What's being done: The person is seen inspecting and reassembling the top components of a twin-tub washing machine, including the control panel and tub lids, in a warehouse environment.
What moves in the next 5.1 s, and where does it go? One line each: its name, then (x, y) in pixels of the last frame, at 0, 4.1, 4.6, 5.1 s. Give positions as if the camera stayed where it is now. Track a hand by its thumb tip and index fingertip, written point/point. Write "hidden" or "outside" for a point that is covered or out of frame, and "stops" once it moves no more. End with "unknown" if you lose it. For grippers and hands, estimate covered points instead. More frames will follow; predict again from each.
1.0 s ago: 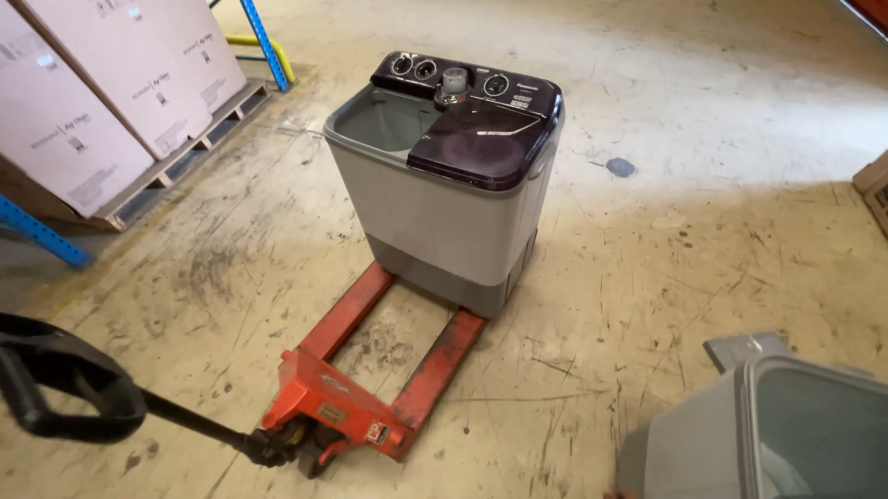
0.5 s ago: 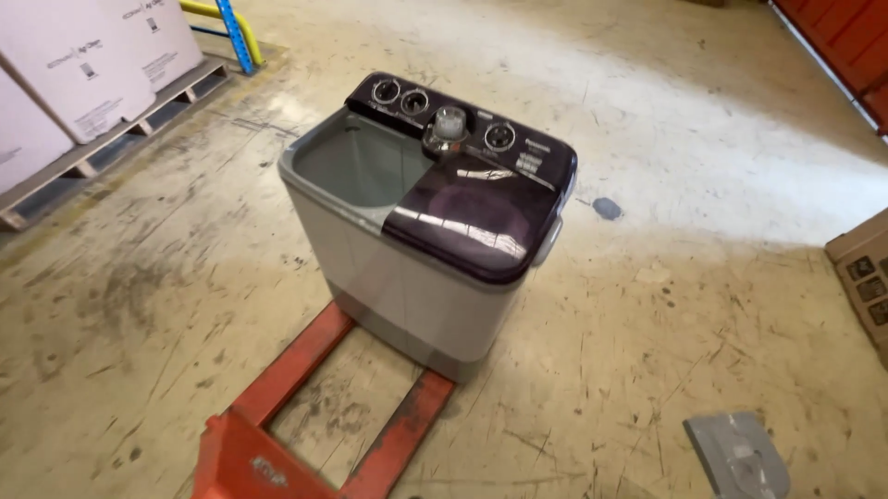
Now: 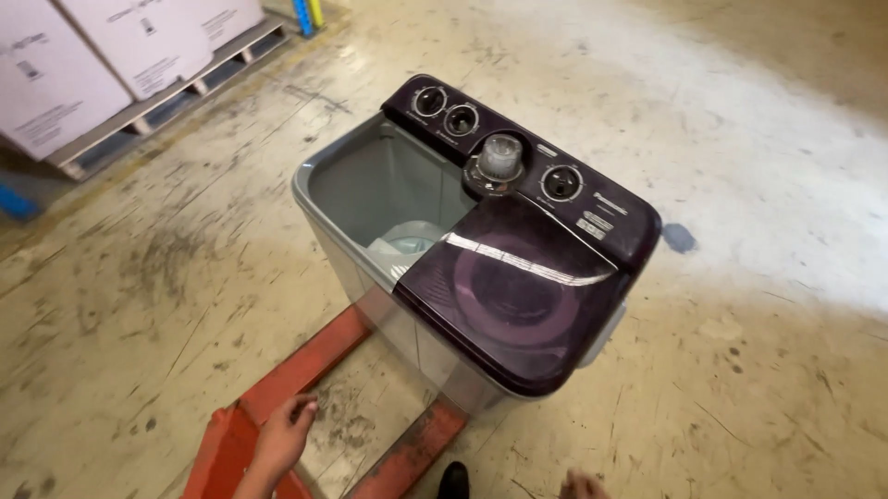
purple and grey twin-tub washing machine: (465, 243) (533, 372) (550, 359) (554, 379)
right hand: (574, 467)/(566, 478) outside outside outside

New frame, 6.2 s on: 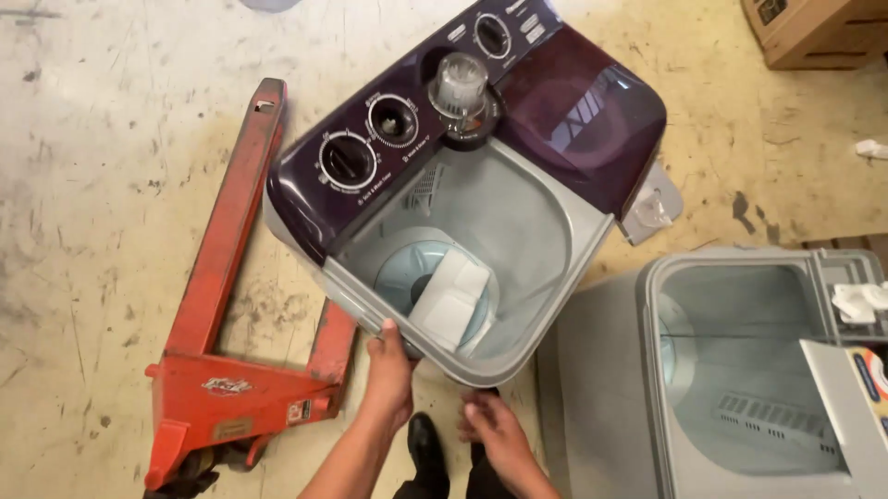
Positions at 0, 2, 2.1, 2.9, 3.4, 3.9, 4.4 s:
purple and grey twin-tub washing machine: (469, 194) outside outside outside outside outside outside
left hand: (382, 321)/(394, 329) outside outside outside outside outside outside
right hand: (471, 406)/(465, 398) outside outside outside outside outside outside

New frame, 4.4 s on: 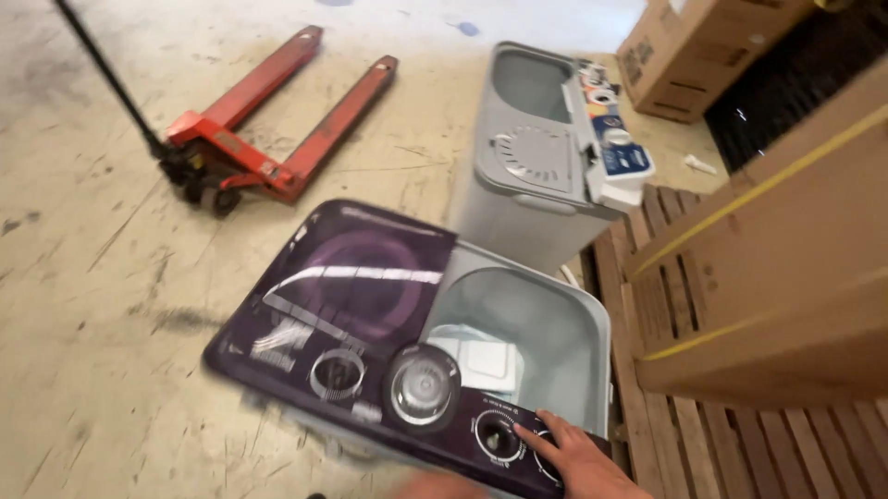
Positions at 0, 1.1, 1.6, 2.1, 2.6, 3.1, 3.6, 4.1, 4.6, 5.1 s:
purple and grey twin-tub washing machine: (423, 347) hidden (565, 468) (576, 450) outside outside outside outside outside outside
right hand: outside/(519, 426) (723, 450)/(743, 448) outside outside outside outside outside outside outside outside

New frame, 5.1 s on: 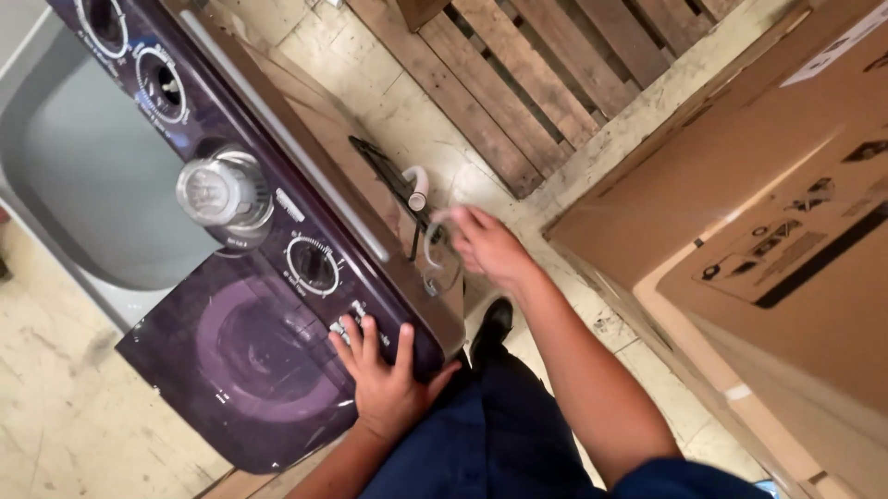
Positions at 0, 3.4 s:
purple and grey twin-tub washing machine: (229, 229) outside
grey power cord with plug: (437, 243) outside
left hand: (462, 365)/(410, 325) outside
right hand: (456, 212)/(433, 227) outside

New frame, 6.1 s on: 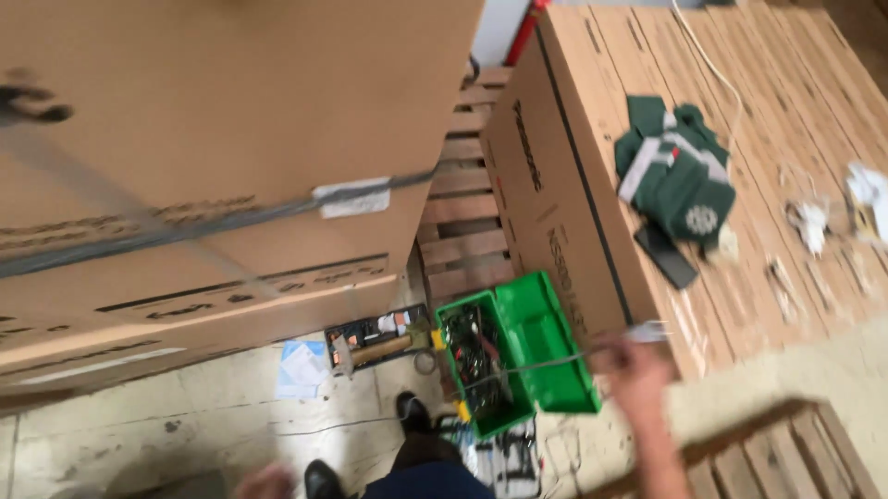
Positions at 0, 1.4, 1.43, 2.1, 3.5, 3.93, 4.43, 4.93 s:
grey power cord with plug: (641, 334) (587, 208) (592, 207) (568, 202) (697, 222) (695, 281) outside outside
cream power strip: (723, 244) (664, 218) (655, 219) (569, 222) (731, 213) (720, 282) hidden hidden
right hand: (606, 357)/(601, 348) (684, 230)/(659, 213) (674, 228)/(647, 212) (580, 232)/(563, 213) (744, 223)/(737, 221) (734, 288)/(733, 290) unknown

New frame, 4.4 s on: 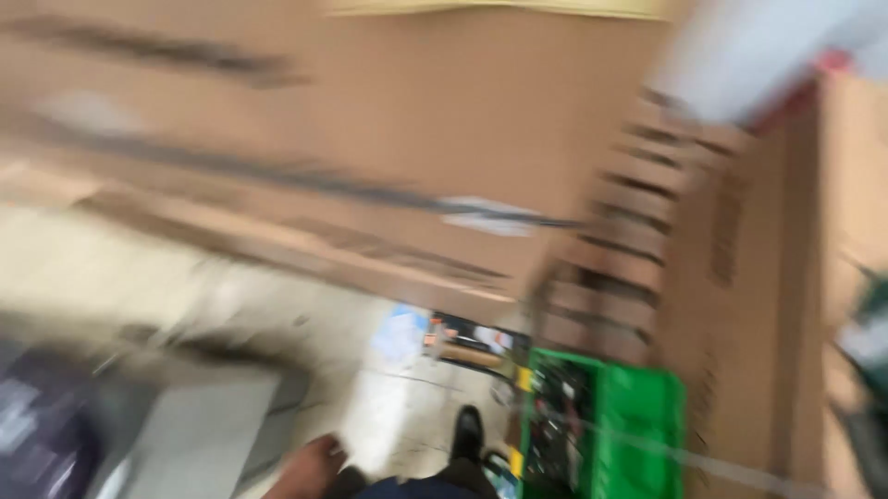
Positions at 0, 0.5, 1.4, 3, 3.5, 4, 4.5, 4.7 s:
translucent purple spin tub lid: (42, 430) (42, 430) outside outside stops
perforated grey spin basket: hidden hidden hidden hidden hidden (23, 491) (56, 490) (55, 486)
left hand: (342, 452)/(340, 446) outside outside outside outside outside/(48, 483) (59, 471)/(67, 445) (62, 478)/(62, 452)

